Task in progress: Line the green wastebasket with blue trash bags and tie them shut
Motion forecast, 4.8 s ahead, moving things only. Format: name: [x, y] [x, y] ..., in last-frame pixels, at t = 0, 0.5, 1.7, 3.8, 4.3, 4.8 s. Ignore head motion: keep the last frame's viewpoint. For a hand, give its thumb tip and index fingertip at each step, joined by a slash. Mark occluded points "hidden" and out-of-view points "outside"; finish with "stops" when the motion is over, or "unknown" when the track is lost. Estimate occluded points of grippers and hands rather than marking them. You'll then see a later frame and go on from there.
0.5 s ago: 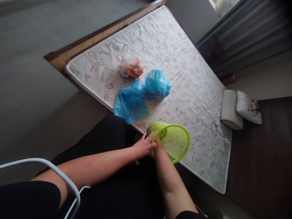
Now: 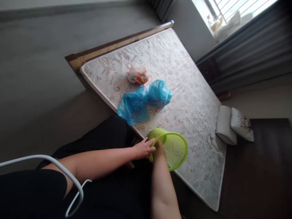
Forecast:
pink cloth: hidden [172, 107] [107, 77] stops
green plastic wastebasket: [169, 149] [165, 144] [175, 138] stops
blue drawstring trash bag: [134, 107] [134, 107] [134, 107] [165, 136] [164, 148] [152, 132]
left hand: [150, 160]/[154, 149] [153, 155]/[154, 143] [136, 140]/[128, 142] [179, 150]/[179, 148] [180, 138]/[180, 136] [159, 129]/[157, 129]

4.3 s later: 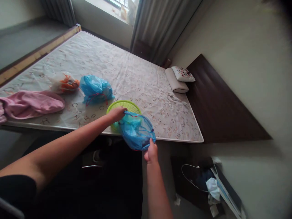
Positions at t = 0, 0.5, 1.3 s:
green plastic wastebasket: [121, 113] [121, 113] [113, 129]
blue drawstring trash bag: [137, 131] [120, 126] [117, 131]
left hand: [126, 113]/[127, 111] [102, 118]/[103, 119] [102, 110]/[102, 111]
right hand: [150, 136]/[148, 135] [142, 126]/[141, 126] [135, 117]/[133, 116]

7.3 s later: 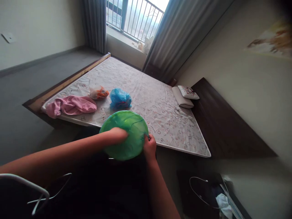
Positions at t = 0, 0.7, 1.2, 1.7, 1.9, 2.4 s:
green plastic wastebasket: [125, 135] [131, 125] [131, 127] [131, 126] stops
blue drawstring trash bag: [126, 134] [131, 127] stops
right hand: [145, 134]/[144, 136] [141, 128]/[147, 124] unknown

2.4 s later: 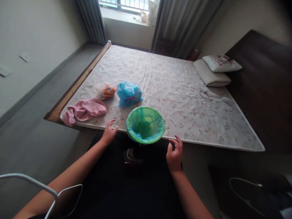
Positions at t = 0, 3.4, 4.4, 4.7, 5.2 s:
green plastic wastebasket: [146, 125] [144, 126] [140, 116] stops
blue drawstring trash bag: [146, 127] [144, 128] [140, 117] stops
left hand: [118, 126]/[116, 120] [135, 108]/[134, 107] [134, 108]/[132, 105] stops
right hand: [170, 143]/[168, 140] [163, 115]/[164, 117] [156, 107]/[157, 106] stops

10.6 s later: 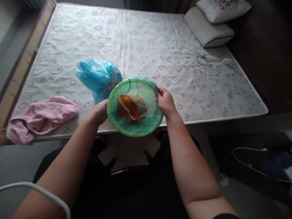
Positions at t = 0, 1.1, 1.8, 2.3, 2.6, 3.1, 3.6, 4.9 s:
green plastic wastebasket: [135, 108] [145, 106] [137, 97] [121, 100] [129, 95] [125, 87] [129, 91] [137, 86]
blue drawstring trash bag: [136, 109] [147, 107] [136, 99] [125, 97] [133, 96] [120, 85] [134, 93] [137, 91]
left hand: [117, 101]/[119, 101] [121, 105]/[119, 107] [108, 93]/[108, 94] [135, 112]/[138, 113] [116, 97]/[117, 96] [82, 83]/[82, 82] [123, 111]/[122, 112] unknown
right hand: [154, 91]/[153, 88] [161, 91]/[162, 91] [158, 90]/[160, 90] [143, 94]/[146, 93] [151, 88]/[154, 90] [153, 89]/[155, 89] [154, 84]/[153, 87] [188, 79]/[189, 80]

